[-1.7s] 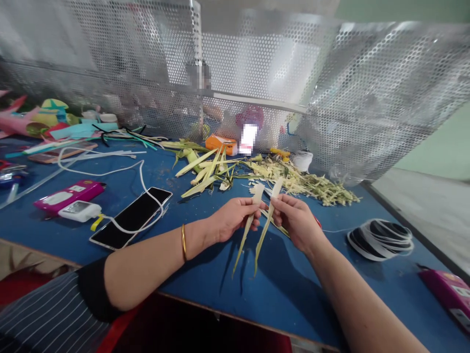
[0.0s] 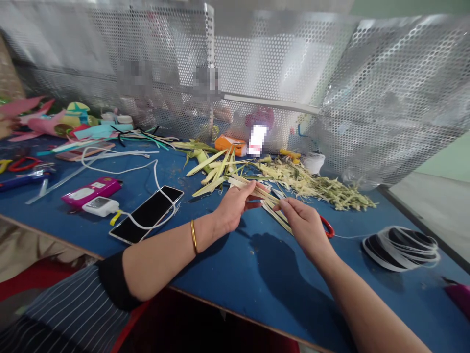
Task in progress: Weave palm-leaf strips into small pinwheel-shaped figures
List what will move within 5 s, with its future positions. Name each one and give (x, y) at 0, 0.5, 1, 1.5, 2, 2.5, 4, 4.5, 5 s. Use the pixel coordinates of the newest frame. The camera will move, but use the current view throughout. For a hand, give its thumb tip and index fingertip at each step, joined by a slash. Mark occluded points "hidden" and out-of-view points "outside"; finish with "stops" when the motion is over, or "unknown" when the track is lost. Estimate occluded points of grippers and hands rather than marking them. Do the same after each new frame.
bunch of pale palm-leaf strips: (258, 194) (263, 192) (278, 210) (273, 197) (268, 194) (247, 190) (260, 192) stops
left hand: (256, 181)/(265, 190) (235, 174)/(244, 179) (274, 220)/(274, 230) (273, 208)/(272, 218) (268, 205)/(269, 215) (249, 188)/(258, 193) (263, 195)/(268, 198) stops
right hand: (279, 201)/(275, 213) (298, 197)/(300, 209) (292, 205)/(296, 216) (293, 191)/(288, 198) (290, 193)/(291, 199) (286, 215)/(285, 220) (281, 203)/(279, 208) (262, 217)/(264, 225) (260, 218)/(264, 227)

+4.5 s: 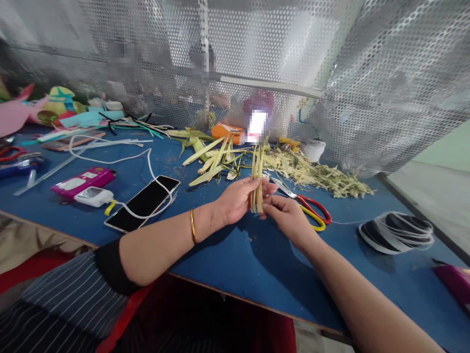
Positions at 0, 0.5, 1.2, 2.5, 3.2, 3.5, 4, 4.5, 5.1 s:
bunch of pale palm-leaf strips: (258, 180) (258, 179) (281, 185) (282, 181) (242, 205) (242, 208) (243, 212) (245, 215) (249, 227)
red and yellow handled scissors: (300, 201) (300, 201) (300, 201) (300, 201) (297, 199) (279, 198) stops
black and white ribbon coil: (396, 231) (396, 231) (396, 231) (396, 231) (396, 231) (396, 231) (396, 231) (396, 231) (366, 195)
thin white thread: (345, 223) (345, 223) (345, 223) (345, 223) (345, 223) (345, 223) (298, 200) (300, 195) (308, 211)
left hand: (260, 181)/(266, 183) (261, 181)/(268, 184) (276, 192)/(272, 208) (289, 190)/(283, 201) (257, 175)/(259, 178) (259, 177)/(261, 180) (263, 181)/(264, 184) (270, 186)/(269, 189) (284, 207)/(282, 213)
right hand: (259, 205)/(262, 213) (257, 206)/(262, 215) (274, 188)/(272, 190) (287, 185)/(287, 190) (303, 210)/(303, 206) (304, 191)/(300, 188) (307, 208)/(304, 210) (308, 196)/(302, 197) (272, 230)/(261, 231)

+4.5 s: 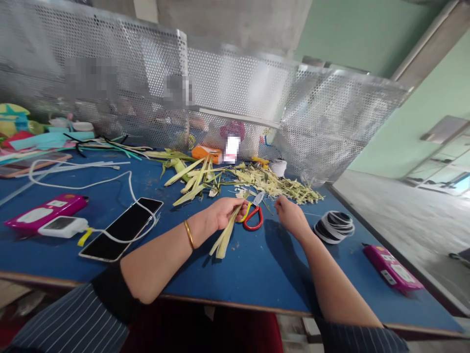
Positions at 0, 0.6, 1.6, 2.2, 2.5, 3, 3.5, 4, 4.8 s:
bunch of pale palm-leaf strips: (228, 228) (232, 239) (219, 218) (221, 220) (221, 219) (220, 219) (220, 220) (215, 211) (208, 224)
red and yellow handled scissors: (253, 212) (253, 212) (249, 206) (288, 246) (292, 247) (288, 235) (276, 225) (312, 244) (313, 231)
black and white ribbon coil: (334, 227) (309, 202) stops
thin white thread: (272, 206) (275, 217) (276, 202) (254, 215) (253, 215) (252, 214) (250, 216) (251, 221) (251, 221)
left hand: (247, 201)/(247, 203) (260, 218)/(258, 222) (242, 195)/(241, 199) (243, 197)/(244, 199) (243, 197)/(243, 199) (243, 198)/(243, 200) (244, 198)/(243, 201) (234, 182)/(235, 185) (228, 193)/(227, 199)
right hand: (278, 207)/(274, 208) (251, 238)/(243, 240) (244, 215)/(252, 203) (291, 258)/(284, 239) (289, 244)/(286, 243) (286, 217)/(283, 230) (271, 217)/(272, 223) (313, 246)/(314, 236) (252, 199)/(249, 202)

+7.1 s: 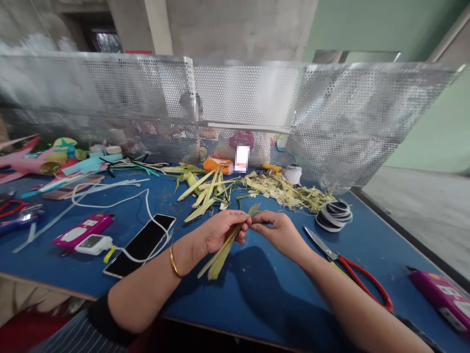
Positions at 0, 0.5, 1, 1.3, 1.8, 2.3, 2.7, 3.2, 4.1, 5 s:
bunch of pale palm-leaf strips: (226, 246) (240, 234) (236, 238) (235, 235) (238, 228) (239, 232) (241, 218) (229, 223) (240, 220) (223, 222)
thin white thread: (249, 229) (271, 227) (268, 212) (266, 212) (272, 209) (267, 221) (265, 215) (262, 223) (256, 219) (259, 224)
left hand: (252, 216)/(249, 223) (264, 209)/(261, 216) (257, 211)/(257, 217) (254, 209)/(258, 213) (259, 215)/(259, 223) (257, 234)/(258, 243) (258, 212)/(258, 221) (255, 228)/(252, 234) (254, 214)/(255, 223) (252, 226)/(253, 232)
right hand: (250, 225)/(248, 229) (263, 216)/(263, 218) (266, 211)/(271, 220) (268, 214)/(271, 221) (274, 211)/(275, 217) (268, 218)/(270, 225) (261, 218)/(263, 227) (269, 224)/(265, 233) (263, 225)/(260, 234) (261, 233)/(265, 245)

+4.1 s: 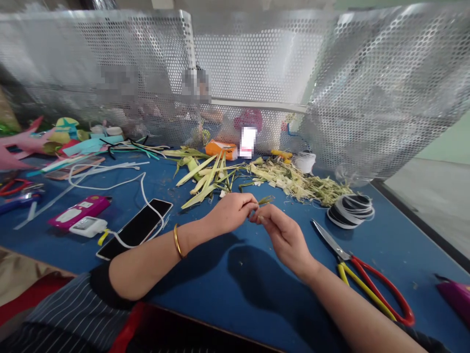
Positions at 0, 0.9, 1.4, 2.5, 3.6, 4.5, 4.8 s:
bunch of pale palm-leaf strips: (239, 211) (221, 212) (245, 212) (238, 212) (229, 236) (241, 245) (244, 248)
left hand: (255, 205)/(256, 215) (253, 218)/(253, 224) (262, 210)/(262, 220) (255, 204)/(255, 213) (262, 206)/(259, 213) (253, 209)/(257, 211) (257, 212)/(262, 213)
right hand: (264, 219)/(260, 229) (261, 228)/(264, 242) (273, 205)/(276, 213) (267, 208)/(265, 218) (270, 204)/(270, 216) (258, 219)/(253, 219) (258, 218)/(260, 228)

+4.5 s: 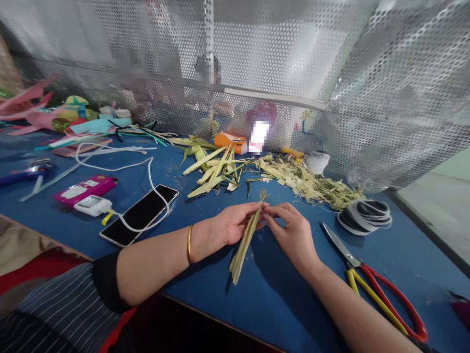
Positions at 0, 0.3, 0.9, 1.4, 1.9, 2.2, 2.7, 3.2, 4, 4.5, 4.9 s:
bunch of pale palm-leaf strips: (247, 239) (250, 243) (245, 255) (242, 257) (237, 255) (238, 254) (235, 257) (235, 257) (235, 257) (235, 257) (236, 250)
thin white thread: (264, 210) (268, 212) (268, 216) (267, 218) (266, 220) (268, 219) (272, 222) (269, 220) (266, 223) (267, 224) (263, 215)
left hand: (262, 204)/(266, 206) (265, 207)/(271, 209) (263, 225)/(265, 216) (263, 223)/(267, 224) (264, 221)/(264, 222) (268, 219)/(265, 221) (266, 220)/(264, 223) (263, 223)/(268, 229) (267, 219)/(268, 224) (266, 221)/(266, 220) (259, 219)/(263, 220)
right hand: (267, 214)/(261, 214) (267, 213)/(268, 224) (270, 213)/(271, 222) (269, 215)/(271, 223) (271, 221)/(265, 221) (270, 221)/(266, 223) (279, 228)/(274, 223) (270, 214)/(272, 220) (265, 226)/(267, 229) (267, 226)/(271, 233) (268, 219)/(262, 216)

